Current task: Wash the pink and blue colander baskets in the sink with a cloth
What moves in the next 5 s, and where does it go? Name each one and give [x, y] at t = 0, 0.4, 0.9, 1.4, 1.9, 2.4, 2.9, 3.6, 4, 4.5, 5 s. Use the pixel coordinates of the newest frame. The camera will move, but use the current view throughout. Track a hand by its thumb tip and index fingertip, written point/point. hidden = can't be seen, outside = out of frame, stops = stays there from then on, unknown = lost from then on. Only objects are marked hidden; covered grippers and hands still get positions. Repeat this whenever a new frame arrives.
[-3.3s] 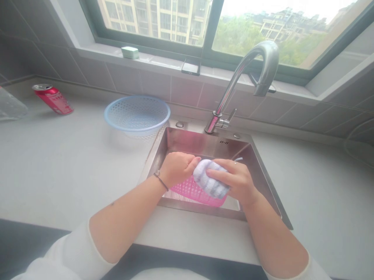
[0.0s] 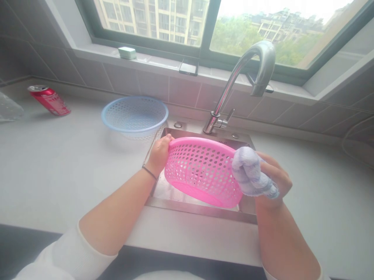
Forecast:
pink colander basket: [203, 171] [194, 182] [190, 178] [194, 176] [192, 179] [187, 181] [202, 170] [190, 190] [192, 177] [195, 177] [196, 176]
white and lavender checked cloth: [252, 173] [219, 181] [225, 182] [238, 183] [230, 185] [215, 184] [255, 175] [210, 183] [230, 178] [237, 178] [244, 180]
left hand: [171, 135]/[173, 147] [192, 154]/[191, 163] [176, 142]/[165, 157] [170, 139]/[164, 154] [174, 142]/[166, 159] [182, 151]/[169, 162] [169, 137]/[168, 147] [193, 158]/[184, 171] [174, 142]/[165, 155] [171, 140]/[163, 153] [171, 139]/[162, 153]
right hand: [253, 171]/[249, 162] [225, 176]/[216, 176] [227, 177]/[220, 174] [242, 180]/[235, 175] [229, 182]/[224, 177] [217, 179]/[211, 179] [256, 172]/[248, 164] [213, 177]/[209, 178] [232, 174]/[225, 170] [239, 174]/[232, 170] [244, 176]/[237, 170]

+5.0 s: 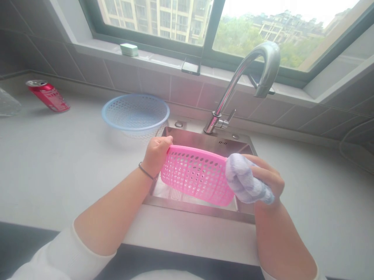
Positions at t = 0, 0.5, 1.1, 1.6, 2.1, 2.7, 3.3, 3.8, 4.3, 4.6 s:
pink colander basket: [198, 175] [192, 177] [190, 185] [197, 177] [200, 175] [194, 178] [202, 174] [198, 174] [191, 173] [191, 178]
white and lavender checked cloth: [246, 180] [232, 180] [215, 182] [242, 178] [238, 179] [234, 180] [240, 179] [246, 178] [230, 179] [225, 182]
left hand: [172, 138]/[164, 152] [177, 142]/[166, 155] [196, 155]/[194, 162] [176, 140]/[166, 154] [172, 137]/[163, 151] [177, 143]/[166, 156] [181, 140]/[186, 147] [172, 138]/[166, 150] [174, 141]/[165, 152] [179, 143]/[170, 157]
right hand: [245, 176]/[239, 170] [230, 175]/[224, 172] [218, 177]/[213, 176] [241, 176]/[234, 169] unknown

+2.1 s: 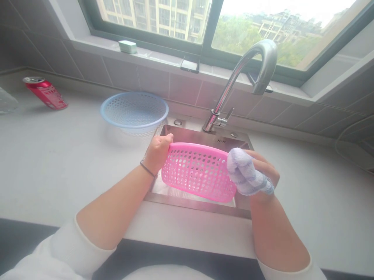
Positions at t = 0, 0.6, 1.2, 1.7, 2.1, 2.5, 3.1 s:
pink colander basket: [199, 172] [193, 175] [200, 170] [196, 171] [189, 170] [189, 175] [195, 171]
white and lavender checked cloth: [235, 175] [232, 177] [238, 175] [243, 174] [228, 176] [222, 178] [228, 170]
left hand: [171, 134]/[162, 148] [176, 140]/[165, 153] [180, 137]/[185, 144] [171, 135]/[165, 148] [173, 138]/[164, 149] [178, 141]/[169, 154] [175, 135]/[181, 142]

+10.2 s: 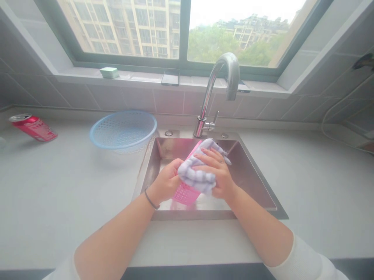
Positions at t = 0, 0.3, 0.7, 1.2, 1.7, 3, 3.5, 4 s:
pink colander basket: [188, 187] [192, 181] [197, 179] [191, 183] [188, 184] [183, 180] [190, 181] [187, 184]
white and lavender checked cloth: [201, 166] [210, 160] [217, 154] [207, 162] [207, 159] [215, 153] [210, 156] [203, 160]
left hand: [192, 172]/[187, 173] [192, 172]/[186, 173] [193, 173]/[187, 174] [192, 172]/[187, 173] [190, 191]/[198, 157] [188, 198]/[197, 163] [190, 168]/[196, 161] [185, 162]/[196, 161]
right hand: [203, 175]/[193, 165] [207, 169]/[198, 159] [213, 161]/[204, 151] [205, 172]/[197, 161] [206, 169]/[198, 159] [219, 152]/[208, 147] [210, 162]/[204, 154] [201, 171]/[193, 161]

